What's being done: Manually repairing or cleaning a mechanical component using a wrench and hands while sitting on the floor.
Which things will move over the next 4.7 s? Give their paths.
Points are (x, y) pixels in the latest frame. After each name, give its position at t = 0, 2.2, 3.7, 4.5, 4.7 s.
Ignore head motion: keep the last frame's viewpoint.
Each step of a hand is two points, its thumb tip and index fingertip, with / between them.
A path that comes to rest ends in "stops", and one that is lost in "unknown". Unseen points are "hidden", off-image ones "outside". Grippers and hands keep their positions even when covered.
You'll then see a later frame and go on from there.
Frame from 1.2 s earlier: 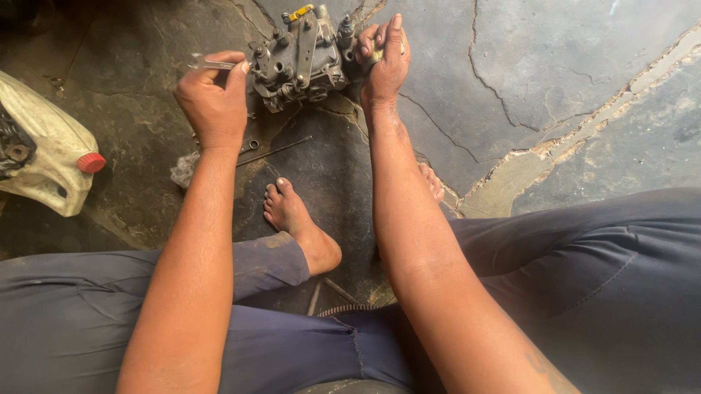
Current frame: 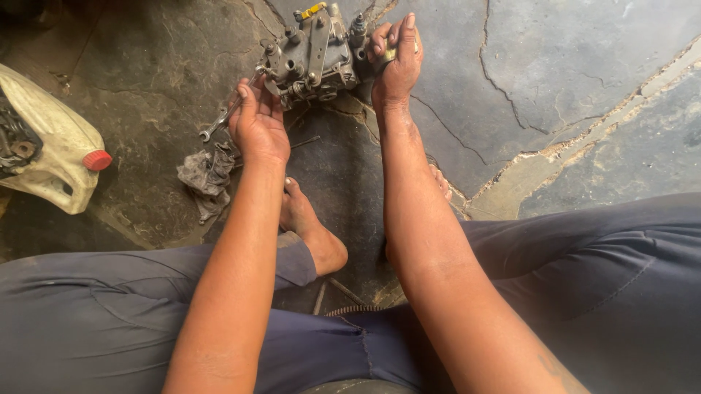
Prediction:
small silver wrench: (252, 81) (255, 3) (228, 86) (270, 7) (277, 4)
left hand: (239, 86)/(246, 79) outside (249, 68)/(239, 77) (281, 40)/(267, 33) (280, 35)/(268, 28)

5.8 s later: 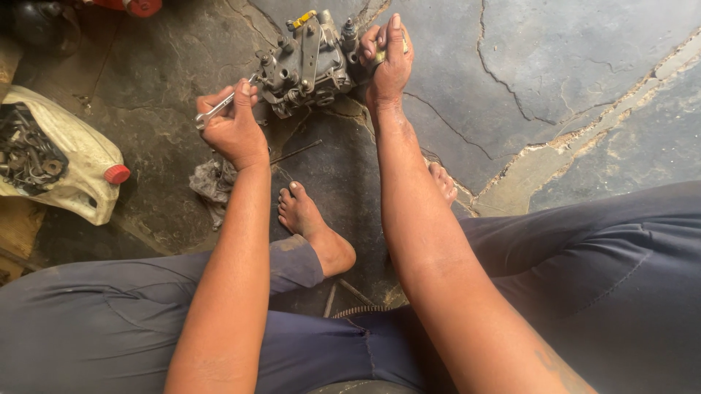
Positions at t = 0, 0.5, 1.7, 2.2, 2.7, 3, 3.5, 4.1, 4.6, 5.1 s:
small silver wrench: (223, 103) (220, 83) (238, 27) (253, 11) (247, 15) (218, 15) (248, 73) stops
grey metal fuel injection pump with yellow tag: (306, 65) (304, 64) (310, 57) (316, 48) stops
left hand: (241, 82)/(231, 91) (246, 68)/(235, 75) (256, 49)/(244, 31) (271, 49)/(250, 36) (263, 40)/(243, 41) (231, 18)/(227, 21) (258, 77)/(258, 66) stops
right hand: (400, 18)/(385, 43) (399, 17)/(385, 41) (406, 9)/(391, 32) outside/(393, 27) outside/(393, 24) outside/(392, 25) outside/(393, 22) stops

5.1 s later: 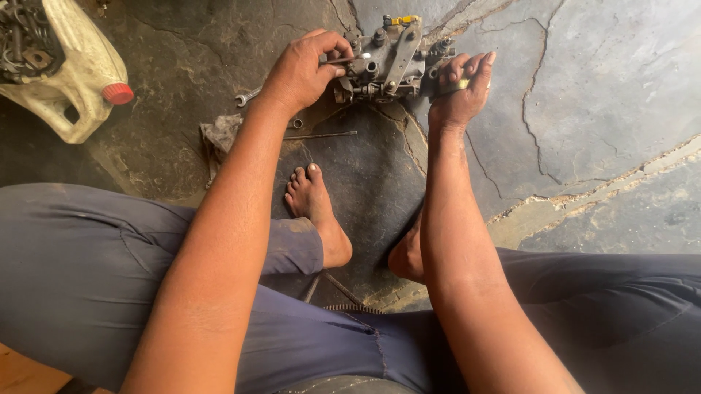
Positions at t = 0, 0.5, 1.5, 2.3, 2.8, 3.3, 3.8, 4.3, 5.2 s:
small silver wrench: (337, 61) (338, 54) (336, 58) (329, 66) (350, 64) (346, 63) (328, 43) (339, 50) (327, 76)
grey metal fuel injection pump with yellow tag: (394, 60) (393, 61) (392, 73) (384, 82) (403, 72) (403, 69) (400, 68) stops
left hand: (342, 69)/(345, 57) (346, 64)/(347, 60) (334, 73)/(340, 61) (342, 70)/(343, 60) (359, 79)/(363, 70) (359, 73)/(363, 62) (323, 46)/(323, 29) (344, 47)/(344, 37) (306, 80)/(314, 76)
right hand: (496, 57)/(471, 71) (498, 57)/(472, 71) (492, 69)/(462, 83) (475, 76)/(451, 88) (510, 60)/(486, 76) (510, 58)/(485, 75) (508, 57)/(484, 73) stops

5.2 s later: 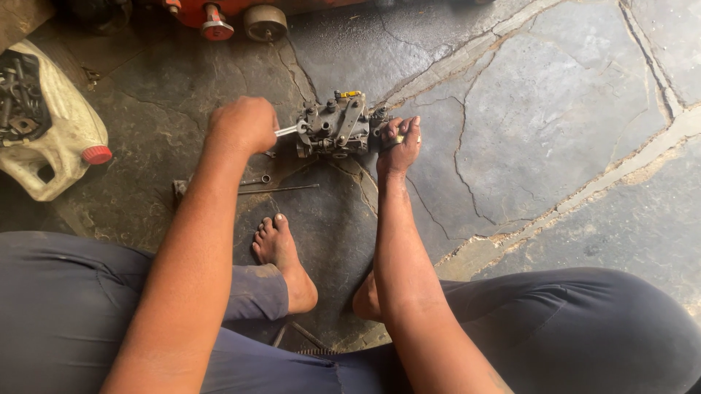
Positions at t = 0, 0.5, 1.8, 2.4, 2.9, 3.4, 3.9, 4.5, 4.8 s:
small silver wrench: (283, 131) (284, 88) (279, 116) (284, 121) (285, 120) (296, 125) (296, 127) (289, 119) hidden
left hand: (265, 134)/(272, 132) (293, 100)/(281, 89) (294, 119)/(299, 117) (285, 123)/(296, 114) (274, 121)/(282, 116) (293, 126)/(293, 124) (298, 127)/(294, 127) (289, 120)/(288, 118) (286, 114)/(285, 106)

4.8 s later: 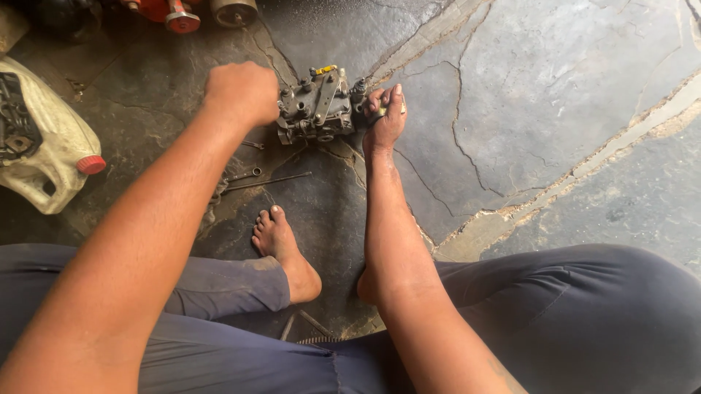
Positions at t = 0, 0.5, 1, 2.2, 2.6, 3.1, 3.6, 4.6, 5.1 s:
small silver wrench: hidden hidden hidden (278, 74) (257, 118) (251, 153) (279, 126) hidden hidden
grey metal fuel injection pump with yellow tag: (320, 105) (319, 105) (325, 106) (334, 108) (331, 110) stops
left hand: (260, 107)/(259, 99) (274, 101)/(270, 92) (285, 105)/(283, 95) (303, 116)/(304, 110) (288, 120)/(288, 117) (281, 135)/(285, 133) (283, 124)/(278, 123) (280, 123)/(282, 118) (290, 116)/(287, 104)

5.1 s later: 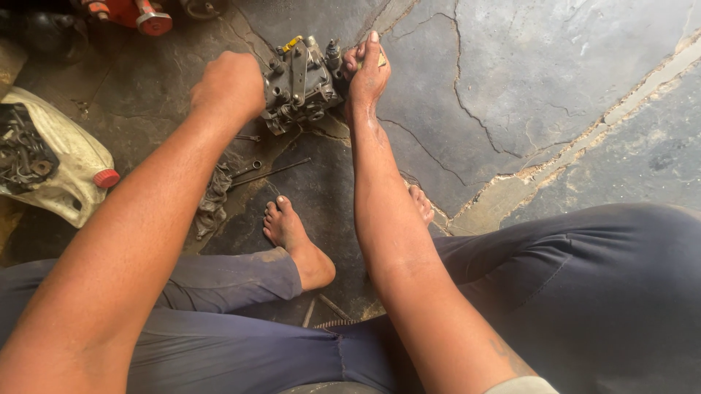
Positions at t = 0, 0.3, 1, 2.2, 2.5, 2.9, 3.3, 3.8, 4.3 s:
small silver wrench: hidden hidden hidden (247, 106) (234, 105) (230, 100) (239, 110) (246, 111) outside
left hand: (251, 95)/(248, 83) (250, 108)/(249, 99) (251, 105)/(255, 107) (248, 107)/(242, 101) (237, 108)/(229, 103) (234, 102)/(223, 101) (231, 117)/(237, 106) (236, 118)/(236, 115) outside/(141, 1)

